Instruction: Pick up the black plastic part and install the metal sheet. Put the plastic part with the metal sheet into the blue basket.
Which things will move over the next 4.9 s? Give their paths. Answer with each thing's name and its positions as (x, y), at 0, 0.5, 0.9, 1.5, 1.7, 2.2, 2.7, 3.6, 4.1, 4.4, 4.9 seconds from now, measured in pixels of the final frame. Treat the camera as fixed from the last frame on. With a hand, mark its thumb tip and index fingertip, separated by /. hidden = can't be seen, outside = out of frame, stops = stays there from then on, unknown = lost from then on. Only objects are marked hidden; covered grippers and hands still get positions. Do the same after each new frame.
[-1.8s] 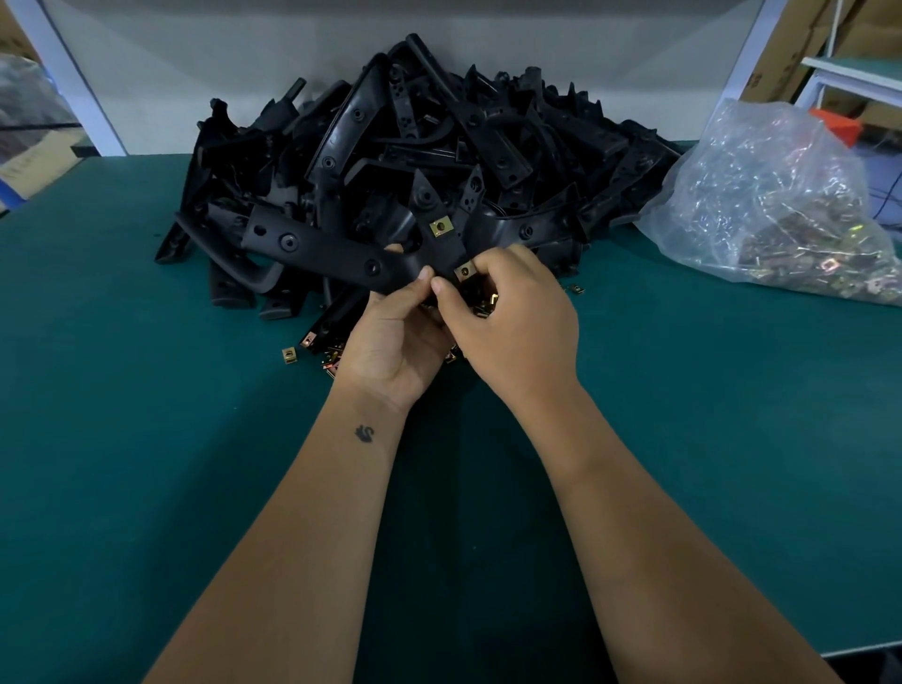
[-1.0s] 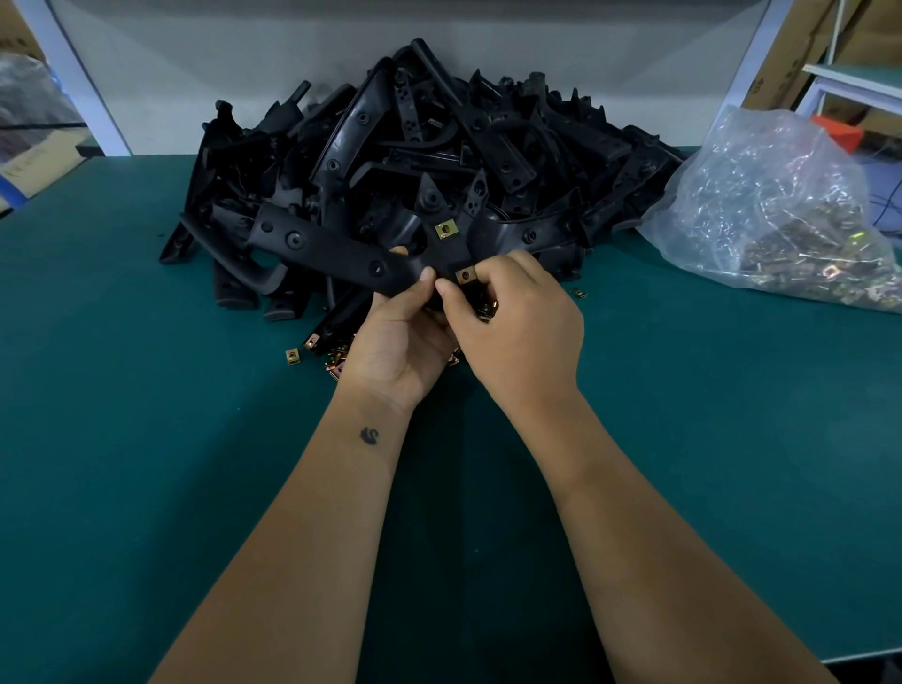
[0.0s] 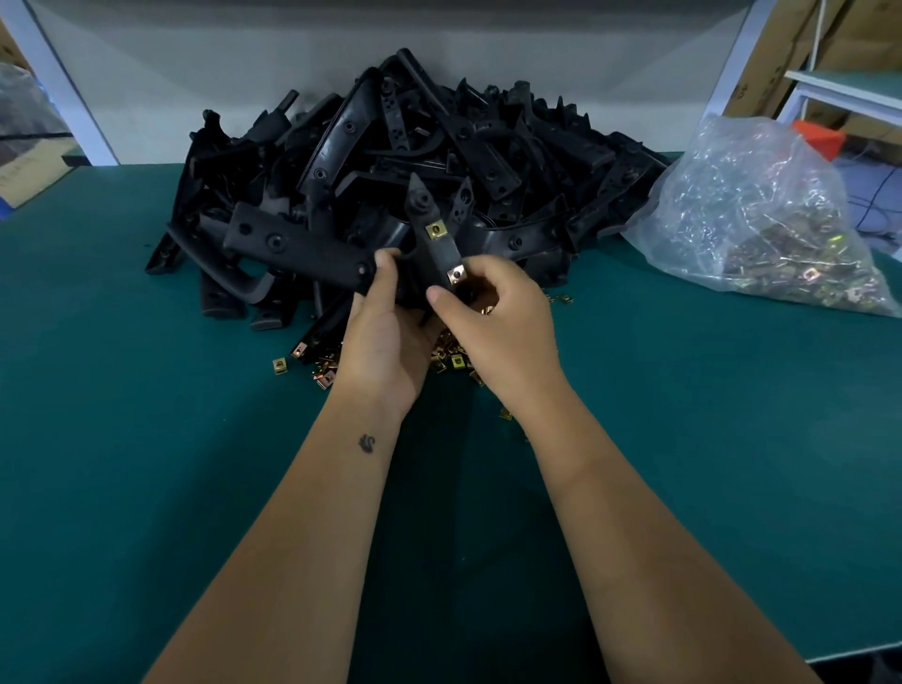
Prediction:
black plastic bracket: (366, 268) (437, 269) (715, 260) outside hidden hidden hidden hidden hidden hidden hidden
black plastic bracket: hidden hidden hidden hidden hidden hidden hidden (512, 234) (380, 240) (363, 251) (364, 253)
small brass metal clip: (457, 274) (514, 217) (823, 185) outside hidden hidden hidden hidden hidden hidden hidden
left hand: (392, 254)/(415, 252) (401, 260)/(390, 260) (589, 277)/(602, 269) outside outside outside (432, 298)/(465, 308) (418, 253)/(471, 278) (417, 267)/(415, 250) (408, 279)/(400, 249) (411, 279)/(400, 260)
right hand: (432, 288)/(440, 275) (465, 267)/(467, 257) (723, 253)/(734, 264) outside outside outside (562, 270)/(569, 229) (515, 272)/(513, 243) (523, 296)/(500, 307) (453, 317)/(475, 319) (466, 286)/(460, 299)

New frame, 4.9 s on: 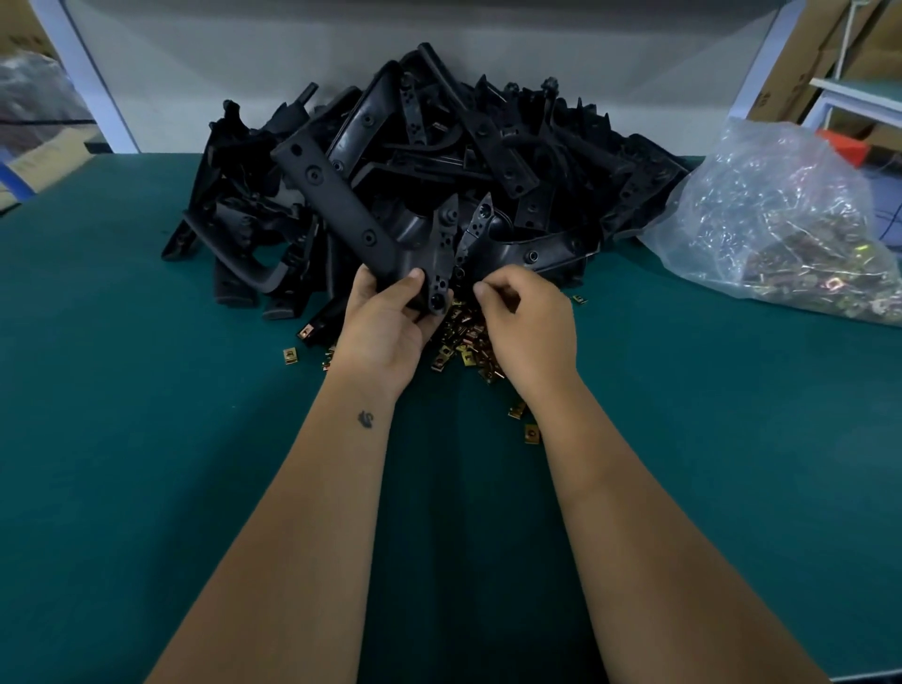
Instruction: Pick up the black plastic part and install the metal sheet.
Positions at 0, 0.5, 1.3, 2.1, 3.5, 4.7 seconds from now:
black plastic bracket: (378, 245) (393, 244) (403, 249) (377, 247) (388, 248) (411, 247)
small brass metal clip: hidden (490, 262) (489, 256) hidden (467, 268) (491, 252)
left hand: (424, 273)/(414, 254) (438, 271)/(436, 253) (449, 276)/(446, 257) (436, 269)/(418, 258) (460, 279)/(424, 253) (462, 272)/(456, 254)
right hand: (479, 283)/(473, 295) (497, 270)/(482, 261) (494, 266)/(497, 248) (497, 281)/(484, 284) (469, 282)/(472, 259) (489, 265)/(501, 239)

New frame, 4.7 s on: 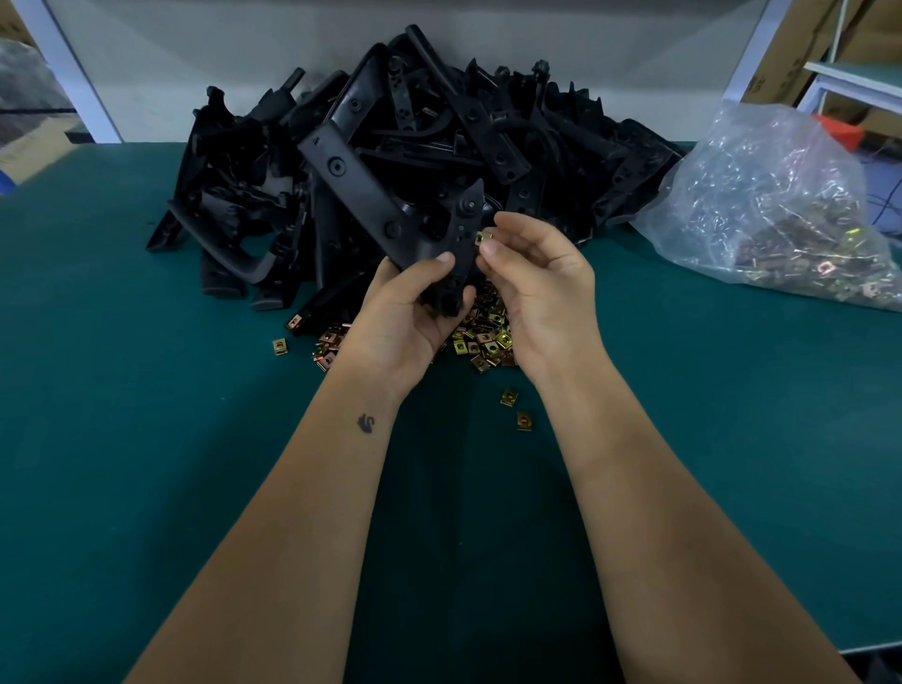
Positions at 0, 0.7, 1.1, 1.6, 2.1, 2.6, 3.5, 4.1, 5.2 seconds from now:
black plastic bracket: (400, 234) (396, 231) (402, 230) (395, 232) (392, 236) (400, 235) (379, 232) (381, 234) (373, 234)
small brass metal clip: (482, 238) (483, 243) (488, 244) hidden hidden hidden (448, 238) (450, 243) (439, 220)
left hand: (453, 258)/(446, 241) (454, 259)/(441, 230) (460, 265)/(443, 231) (447, 243)/(443, 233) (448, 245)/(442, 235) (452, 251)/(442, 244) (427, 238)/(422, 239) (427, 243)/(422, 241) (442, 264)/(419, 245)
right hand: (480, 252)/(491, 224) (482, 254)/(489, 227) (485, 253)/(494, 226) (473, 254)/(482, 223) (467, 256)/(481, 233) (461, 262)/(481, 241) (566, 265)/(542, 261) (496, 305)/(492, 296) (473, 262)/(476, 238)

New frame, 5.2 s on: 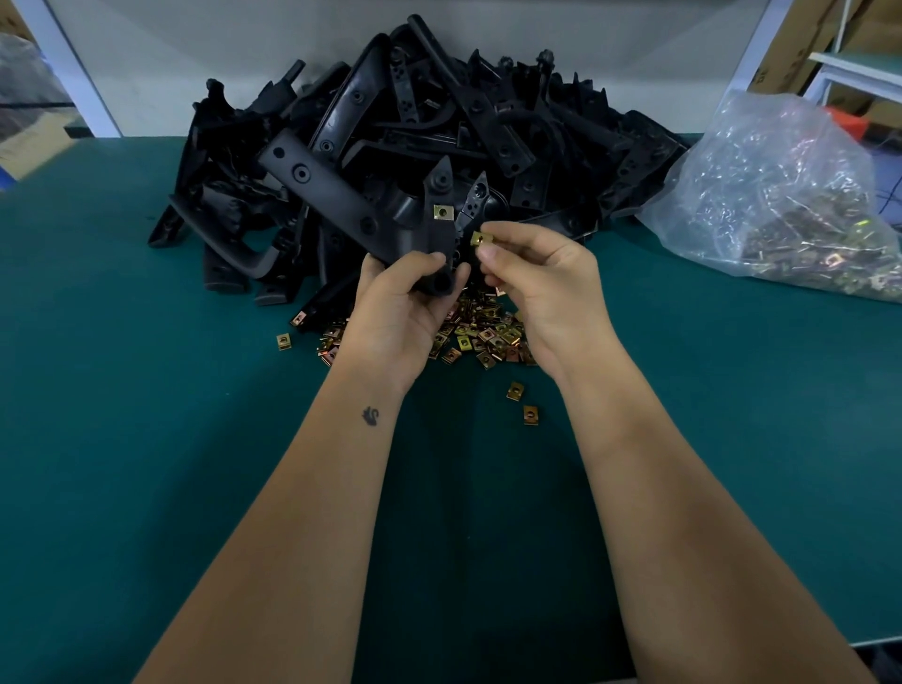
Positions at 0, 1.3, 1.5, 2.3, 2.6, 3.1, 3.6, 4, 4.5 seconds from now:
black plastic bracket: (378, 227) (392, 221) (396, 219) (400, 218) (408, 220) (377, 227) (383, 239) (387, 235) (417, 235)
small brass metal clip: (444, 213) (457, 194) (464, 198) (472, 207) (483, 218) (450, 194) (449, 193) (462, 194) (489, 182)
small brass metal clip: (479, 240) (473, 246) (472, 250) hidden hidden (464, 243) (470, 241) (480, 243) (512, 227)
left hand: (447, 258)/(424, 238) (450, 242)/(448, 228) (457, 247)/(447, 223) (456, 243)/(452, 229) (462, 249)/(455, 238) (436, 251)/(433, 232) (440, 255)/(443, 242) (444, 255)/(448, 240) (388, 230)/(382, 223)
right hand: (478, 255)/(482, 231) (473, 247)/(471, 255) (470, 251)/(467, 253) (463, 256)/(473, 274) (461, 265)/(488, 287) (439, 257)/(451, 258) (455, 248)/(471, 260) (459, 242)/(467, 258) (487, 228)/(493, 226)

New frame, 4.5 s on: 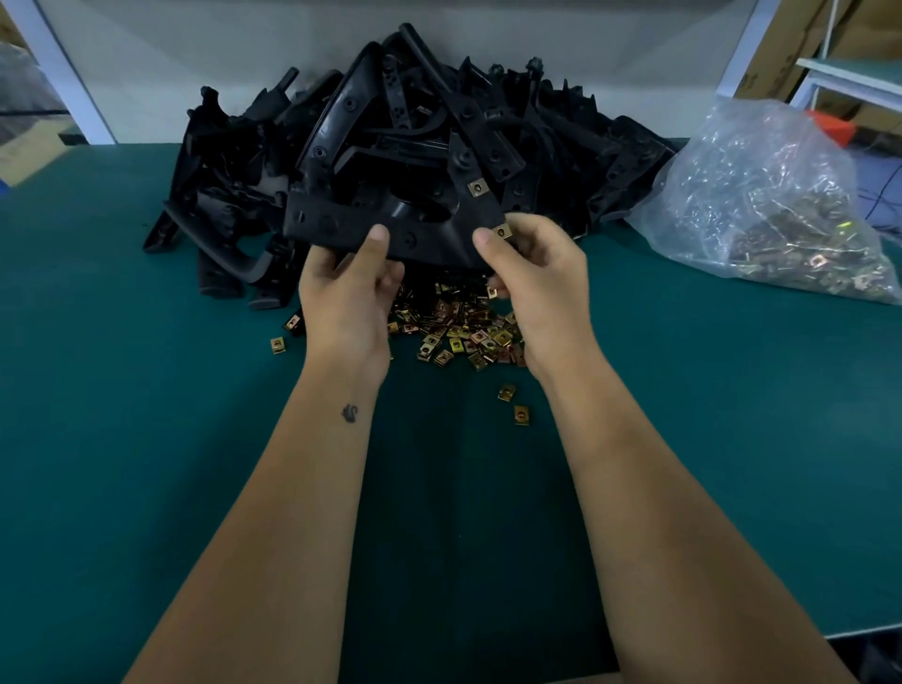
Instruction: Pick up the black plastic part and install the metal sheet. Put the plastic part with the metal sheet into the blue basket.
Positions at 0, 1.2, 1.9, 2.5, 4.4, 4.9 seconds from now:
black plastic bracket: (409, 240) outside hidden hidden hidden hidden
black plastic bracket: (513, 237) (513, 237) (513, 237) (513, 237) (515, 232) (395, 215)
small brass metal clip: (478, 188) outside hidden hidden hidden hidden
small brass metal clip: (502, 231) outside hidden hidden hidden hidden
left hand: (380, 234)/(374, 227) outside outside (798, 302)/(860, 329) (492, 279)/(501, 289) (409, 252)/(405, 227)
right hand: (477, 233)/(483, 230) outside outside outside (522, 213)/(521, 194) (530, 269)/(503, 264)

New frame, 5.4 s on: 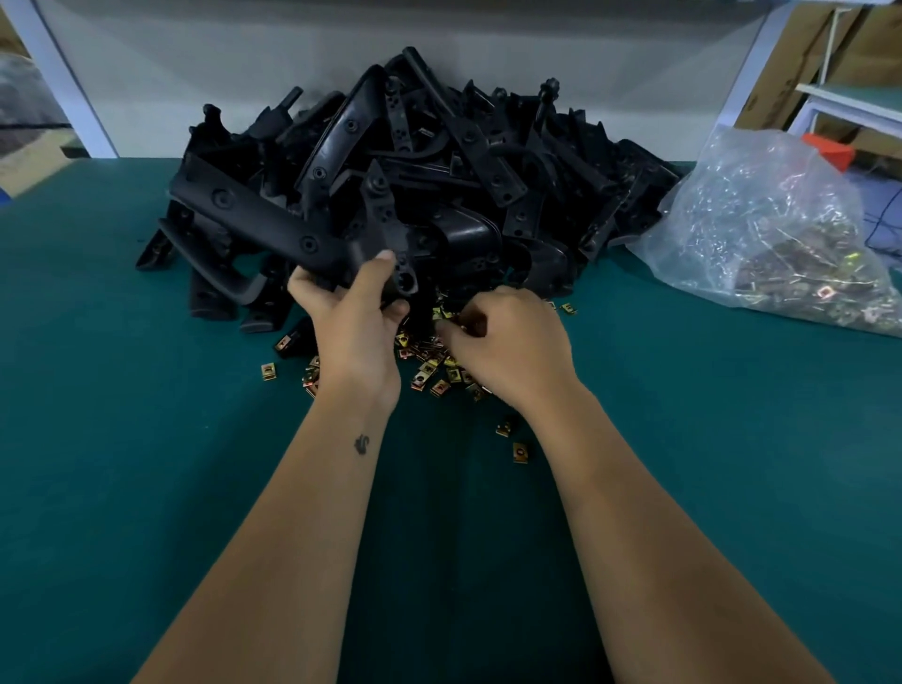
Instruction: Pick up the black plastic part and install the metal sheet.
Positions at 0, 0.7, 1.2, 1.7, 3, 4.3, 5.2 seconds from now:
black plastic bracket: (321, 250) (357, 252) (361, 253) (382, 253) (396, 255) (395, 255) (356, 254)
small copper-colored metal clip: hidden hidden (468, 277) (476, 263) (476, 260) (463, 252) (416, 233)
left hand: (384, 255)/(338, 253) (418, 272)/(380, 263) (421, 277)/(386, 264) (431, 275)/(406, 260) (438, 268)/(413, 260) (436, 267)/(418, 265) (399, 256)/(380, 273)
right hand: (438, 317)/(460, 330) (432, 333)/(440, 323) (462, 288)/(463, 270) (470, 279)/(474, 253) (479, 270)/(473, 254) (500, 261)/(472, 243) (448, 330)/(453, 312)

